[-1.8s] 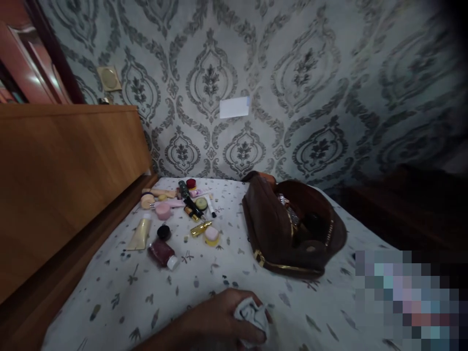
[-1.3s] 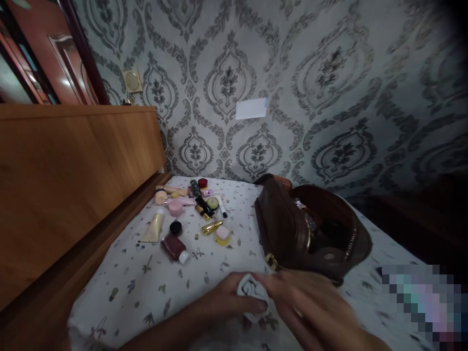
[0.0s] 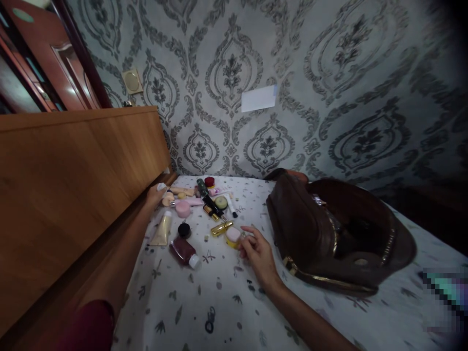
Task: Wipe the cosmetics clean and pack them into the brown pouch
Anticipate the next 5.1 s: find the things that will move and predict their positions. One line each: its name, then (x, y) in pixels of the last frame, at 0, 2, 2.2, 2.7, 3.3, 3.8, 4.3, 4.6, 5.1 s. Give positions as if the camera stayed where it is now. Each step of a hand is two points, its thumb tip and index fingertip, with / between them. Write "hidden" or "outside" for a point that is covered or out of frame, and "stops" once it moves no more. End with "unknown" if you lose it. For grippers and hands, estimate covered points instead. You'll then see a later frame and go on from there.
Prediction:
crumpled white wipe: hidden hidden (229, 236) (243, 253) (250, 265) (239, 254) (229, 247) (237, 254) (234, 248)
peach jar with navy lid: (167, 198) hidden (239, 238) (259, 265) (254, 281) (247, 279) (250, 268) (254, 259) (244, 267)
right hand: (239, 235)/(240, 229) (225, 259)/(228, 233) (230, 261)/(233, 238) (245, 277)/(250, 250) (245, 286)/(246, 270) (248, 286)/(245, 267) (247, 281)/(252, 259) (251, 274)/(261, 243) (245, 285)/(243, 262)

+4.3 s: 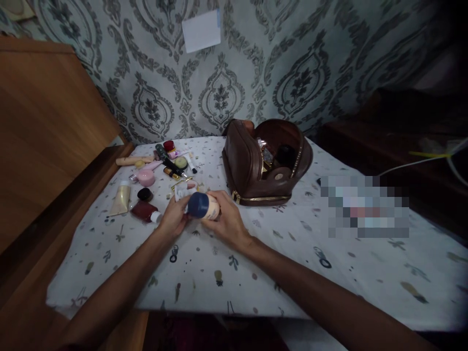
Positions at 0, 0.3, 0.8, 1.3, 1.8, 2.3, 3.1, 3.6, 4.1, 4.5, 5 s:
crumpled white wipe: (182, 193) (191, 198) (185, 192) (192, 208) (198, 224) (221, 222) (215, 214) (200, 211) (211, 209) (209, 207) (201, 205)
peach jar with navy lid: (203, 206) (208, 199) (199, 206) (211, 214) (214, 217) (227, 218) (222, 216) (218, 215) (222, 213) (220, 213) (218, 212)
left hand: (197, 196)/(191, 193) (201, 207)/(204, 197) (194, 191)/(193, 181) (204, 201)/(213, 192) (201, 199)/(206, 198) (221, 222)/(226, 214) (216, 219)/(220, 209) (201, 203)/(204, 201) (209, 212)/(219, 201) (210, 212)/(216, 200) (202, 203)/(206, 199)
right hand: (199, 215)/(202, 196) (203, 209)/(211, 184) (197, 218)/(198, 202) (206, 227)/(204, 197) (216, 231)/(214, 203) (216, 230)/(215, 209) (216, 226)/(214, 203) (218, 226)/(216, 202) stops

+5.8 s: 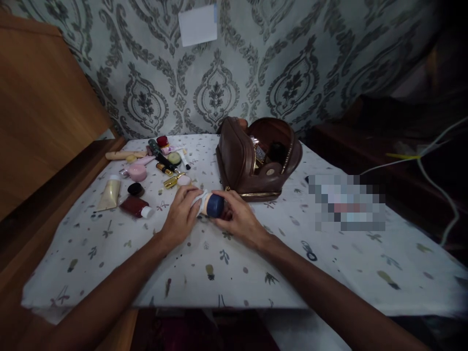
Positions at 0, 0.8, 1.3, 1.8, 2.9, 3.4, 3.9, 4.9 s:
crumpled white wipe: (202, 201) (206, 203) (203, 202) (215, 207) (204, 204) (195, 220) hidden hidden
peach jar with navy lid: (212, 205) (212, 207) (211, 205) (218, 207) (217, 203) (217, 212) (273, 94) (247, 121)
left hand: (198, 200)/(205, 193) (201, 203)/(209, 195) (200, 201)/(207, 194) (208, 209)/(217, 198) (206, 205)/(210, 187) (202, 208)/(214, 200) unknown
right hand: (213, 216)/(211, 194) (213, 221)/(213, 194) (211, 215)/(214, 201) (214, 217)/(215, 199) (218, 198)/(219, 201) (227, 205)/(222, 201) (274, 94)/(277, 87) (245, 127)/(249, 123)

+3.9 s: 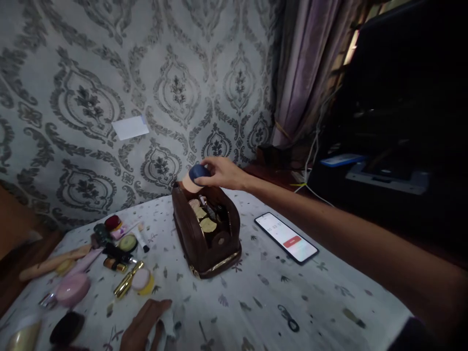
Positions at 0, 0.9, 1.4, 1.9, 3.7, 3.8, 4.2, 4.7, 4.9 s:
peach jar with navy lid: (196, 178) (188, 190) (189, 195) (189, 196) (193, 198) stops
right hand: (195, 181)/(197, 172) (188, 197)/(191, 191) (194, 201)/(193, 194) (192, 202)/(194, 197) (155, 345)/outside (147, 338)/(163, 349) (155, 308)/(171, 323) (161, 298)/(171, 314) (160, 297)/(168, 315)

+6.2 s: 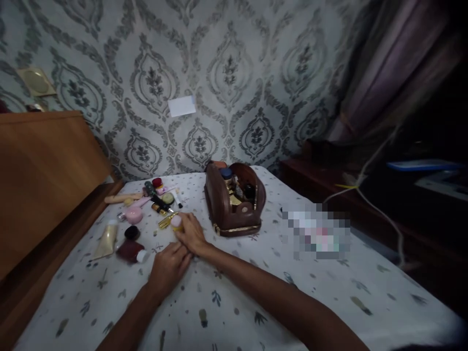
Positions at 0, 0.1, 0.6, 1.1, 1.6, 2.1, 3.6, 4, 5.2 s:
yellow jar with pale pink lid: (177, 223) (179, 224) (173, 230) (165, 237) (163, 240) (169, 240) (163, 238) stops
amber jar with red lid: (157, 183) (157, 183) (157, 183) (157, 183) (157, 183) (157, 183) (158, 180) (163, 208) (149, 221)
left hand: (189, 252)/(189, 257) (189, 252)/(189, 257) (192, 255)/(189, 260) (194, 258)/(190, 263) (194, 261)/(189, 262) (166, 227)/(168, 229) (161, 184)/(161, 177) (166, 213)/(168, 202) (141, 217)/(135, 213)
right hand: (178, 231)/(177, 216) (179, 232)/(176, 216) (176, 235)/(173, 221) (170, 243)/(166, 226) (169, 241)/(166, 231) (173, 234)/(168, 229) (176, 233)/(171, 230) (174, 224)/(175, 212) (148, 229)/(145, 219)

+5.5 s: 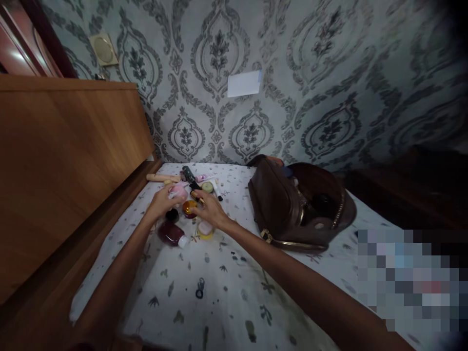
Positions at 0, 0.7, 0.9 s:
left hand: (183, 197)/(178, 188) (233, 247)/(238, 238) (236, 253)/(240, 248)

